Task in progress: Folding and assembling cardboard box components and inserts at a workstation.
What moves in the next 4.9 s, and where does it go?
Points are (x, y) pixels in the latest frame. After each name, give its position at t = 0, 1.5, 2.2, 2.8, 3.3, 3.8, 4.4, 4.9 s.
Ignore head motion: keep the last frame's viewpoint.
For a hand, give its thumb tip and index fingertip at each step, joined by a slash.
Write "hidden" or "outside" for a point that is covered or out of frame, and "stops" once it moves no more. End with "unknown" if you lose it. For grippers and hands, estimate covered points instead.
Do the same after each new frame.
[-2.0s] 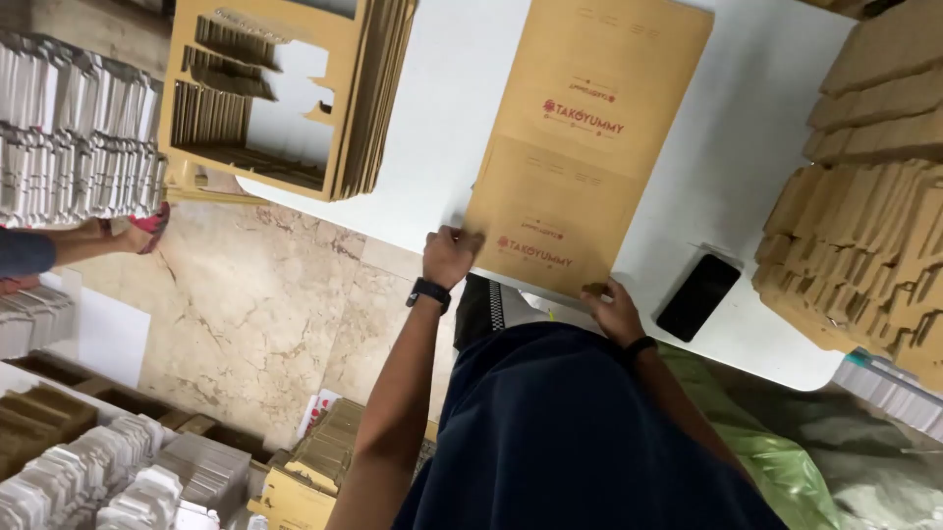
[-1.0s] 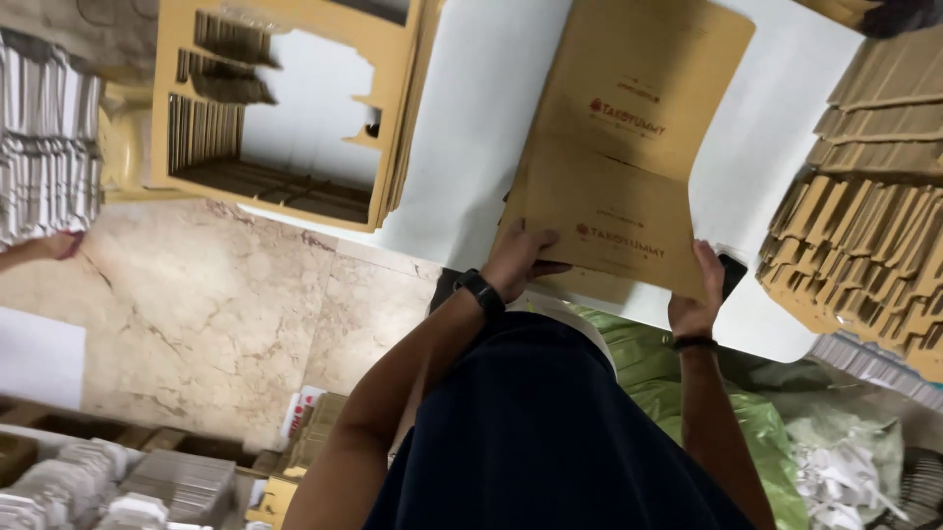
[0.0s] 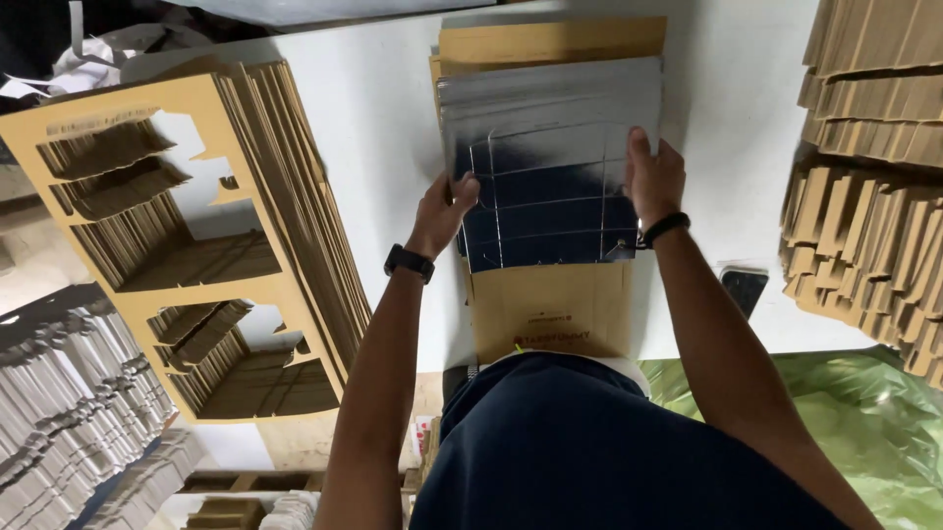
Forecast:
bunch of brown TAKOYUMMY die-cut cardboard sheets with silver backs: (551, 184) (554, 215) (554, 238) (550, 268) (546, 278) (544, 278) (548, 267) (549, 292)
left hand: (484, 175)/(474, 185) (490, 228)/(478, 228) (485, 287)/(480, 281) (515, 371)/(498, 336) (503, 377)/(464, 343) (501, 397)/(469, 349) (486, 359)/(476, 348) (481, 360)/(475, 357)
right hand: (635, 132)/(627, 157) (622, 197)/(624, 212) (635, 248)/(641, 246) (629, 323)/(627, 306) (590, 375)/(633, 326) (602, 402)/(631, 342) (637, 350)/(648, 331) (628, 360)/(674, 306)

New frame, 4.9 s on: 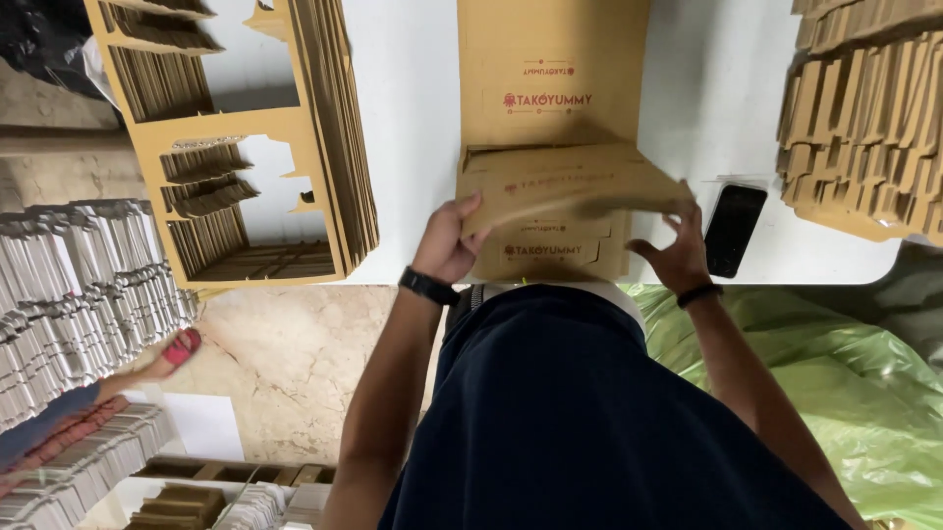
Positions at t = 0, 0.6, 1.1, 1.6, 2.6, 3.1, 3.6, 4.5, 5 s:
bunch of brown TAKOYUMMY die-cut cardboard sheets with silver backs: (553, 147) (560, 96) (556, 138) (550, 140) (544, 162) stops
left hand: (483, 188)/(476, 200) (493, 103)/(468, 87) (495, 120)/(481, 131) (475, 194)/(476, 162) (484, 255)/(458, 232) (496, 261)/(478, 250) (476, 262)/(471, 265) stops
right hand: (625, 243)/(672, 188) (643, 74)/(638, 88) (620, 129)/(628, 139) (631, 198)/(637, 170) (595, 265)/(624, 236) (607, 275)/(633, 242) (487, 264)/(505, 274) (500, 273)/(513, 266) (480, 255)/(501, 263)

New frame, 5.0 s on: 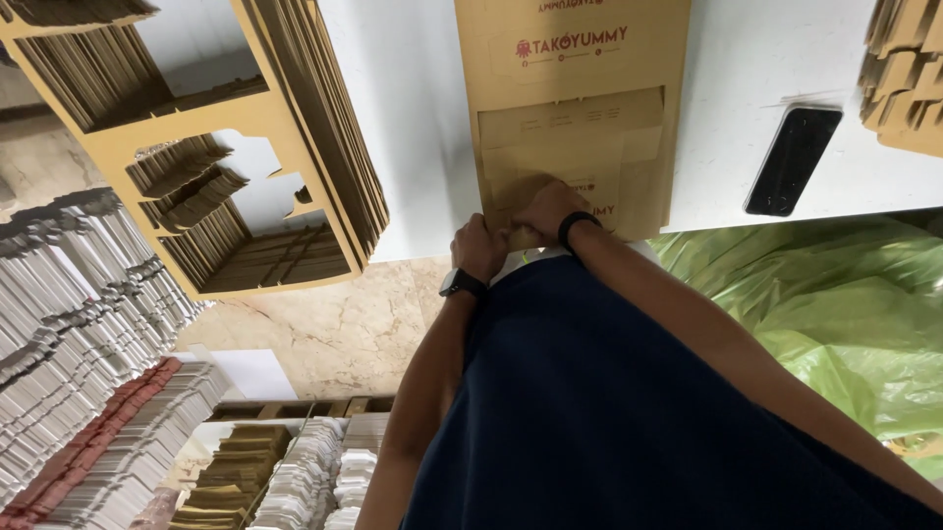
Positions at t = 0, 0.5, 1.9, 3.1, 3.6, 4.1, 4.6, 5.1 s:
bunch of brown TAKOYUMMY die-cut cardboard sheets with silver backs: (572, 100) (571, 98) (571, 114) (570, 111) (565, 119) (552, 136) (568, 109) (573, 109)
left hand: (506, 231)/(488, 232) (503, 231)/(488, 233) (502, 246)/(487, 238) (510, 259)/(486, 245) (499, 246)/(485, 220) (476, 270)/(512, 243) (561, 239)/(561, 242) (557, 225)/(559, 233)
right hand: (506, 226)/(529, 231) (513, 219)/(530, 231) (623, 251)/(667, 194) (642, 255)/(673, 184) (673, 199)/(665, 197) (673, 203)/(675, 205) (673, 197)/(684, 168) (579, 251)/(587, 245)

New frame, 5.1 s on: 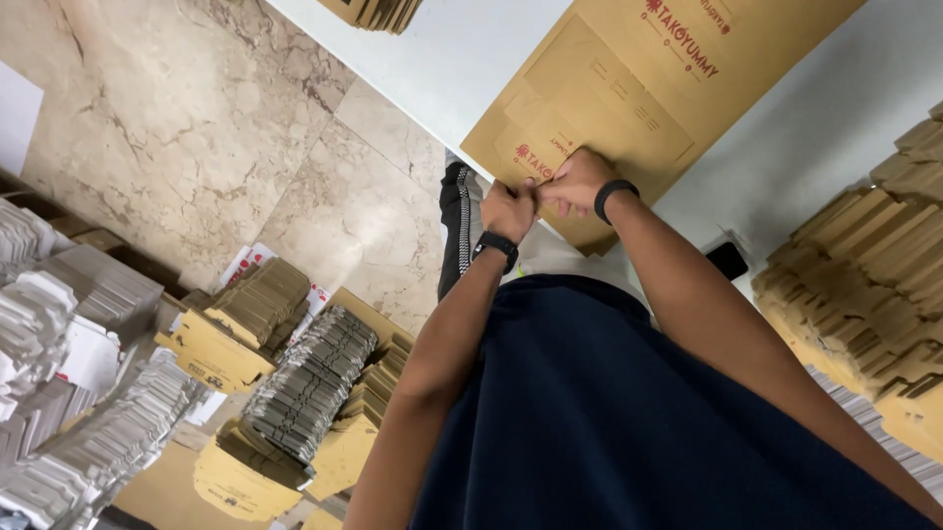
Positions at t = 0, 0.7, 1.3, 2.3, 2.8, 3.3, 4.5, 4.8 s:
left hand: (528, 177)/(516, 190) (536, 183)/(525, 194) (529, 170)/(516, 170) (491, 128)/(471, 137) (478, 103)/(477, 126) (485, 130)/(476, 127) stops
right hand: (541, 201)/(547, 205) (555, 179)/(553, 189) (567, 163)/(569, 175) (516, 138)/(520, 155) (510, 161)/(514, 174) (549, 132)/(547, 164) (552, 152)/(554, 163) (605, 116)/(591, 134)

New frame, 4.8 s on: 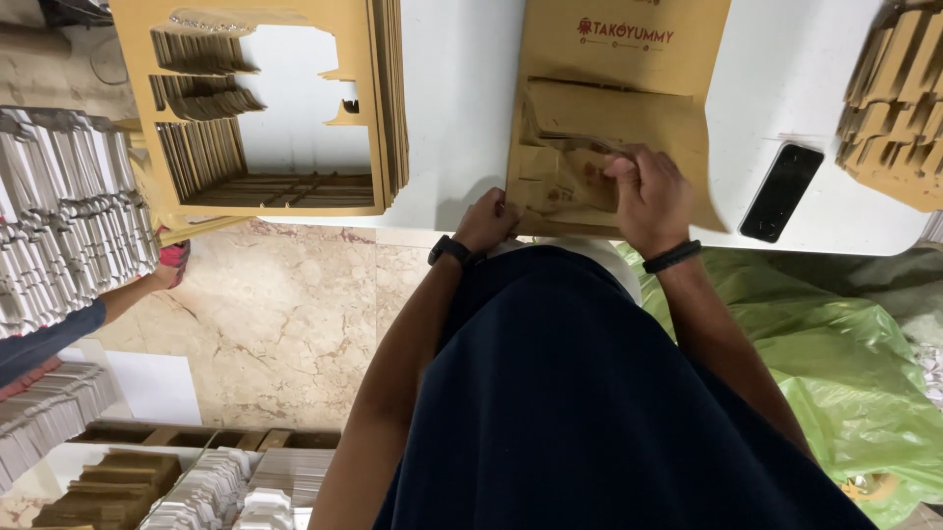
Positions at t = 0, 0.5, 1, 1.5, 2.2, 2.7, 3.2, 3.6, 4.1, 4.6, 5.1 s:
bunch of brown TAKOYUMMY die-cut cardboard sheets with silver backs: (613, 88) (607, 90) (608, 89) (615, 85) (612, 90) (608, 94) (601, 103) (600, 99) (593, 115) (602, 106) (609, 97)
left hand: (517, 209)/(506, 207) (515, 196)/(509, 194) (519, 170)/(507, 171) (519, 161)/(514, 178) (516, 157)/(502, 177) (538, 152)/(522, 182) (533, 154)/(514, 177) (531, 153)/(523, 171) (530, 197)/(524, 177) (585, 188)/(576, 173) (545, 178)/(523, 173)
right hand: (618, 154)/(613, 170) (560, 226)/(575, 220) (560, 234)/(550, 217) (554, 140)/(556, 175) (524, 167)/(546, 190) (535, 173)/(545, 190) (539, 172)/(544, 191) (541, 204)/(551, 213) (533, 205)/(551, 208) (546, 183)/(552, 193) (605, 173)/(608, 182)

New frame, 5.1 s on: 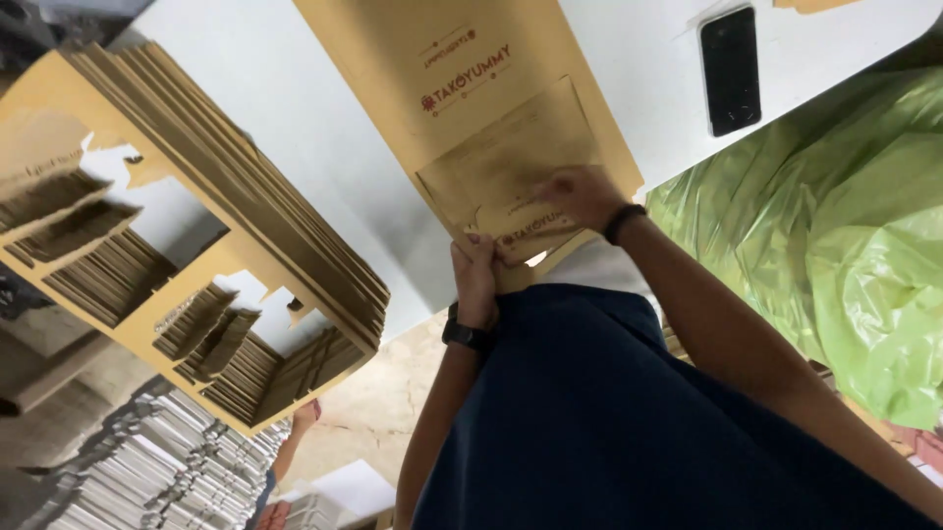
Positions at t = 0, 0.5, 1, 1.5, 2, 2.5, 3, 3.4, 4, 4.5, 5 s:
bunch of brown TAKOYUMMY die-cut cardboard sheets with silver backs: (494, 130) (497, 122) (494, 127) (495, 126) (488, 130) (488, 130) (486, 130) (483, 131) (488, 127) (493, 124) (599, 133)
left hand: (487, 236)/(471, 235) (449, 240)/(406, 243) (585, 148)/(511, 103) (591, 170)/(536, 109) (589, 195)/(540, 112) (585, 194)/(540, 119) (586, 169)/(533, 113) (571, 167)/(529, 117) (574, 163)/(532, 113) (568, 170)/(539, 129) (789, 142)/(782, 120)
right hand: (535, 193)/(546, 192) (599, 162)/(590, 179) (596, 179)/(604, 161) (600, 170)/(607, 163) (583, 181)/(585, 188) (595, 167)/(612, 166) (585, 154)/(597, 169) (567, 162)/(589, 171) (581, 135)/(589, 153) (593, 120)/(593, 138) (466, 166)/(453, 175)

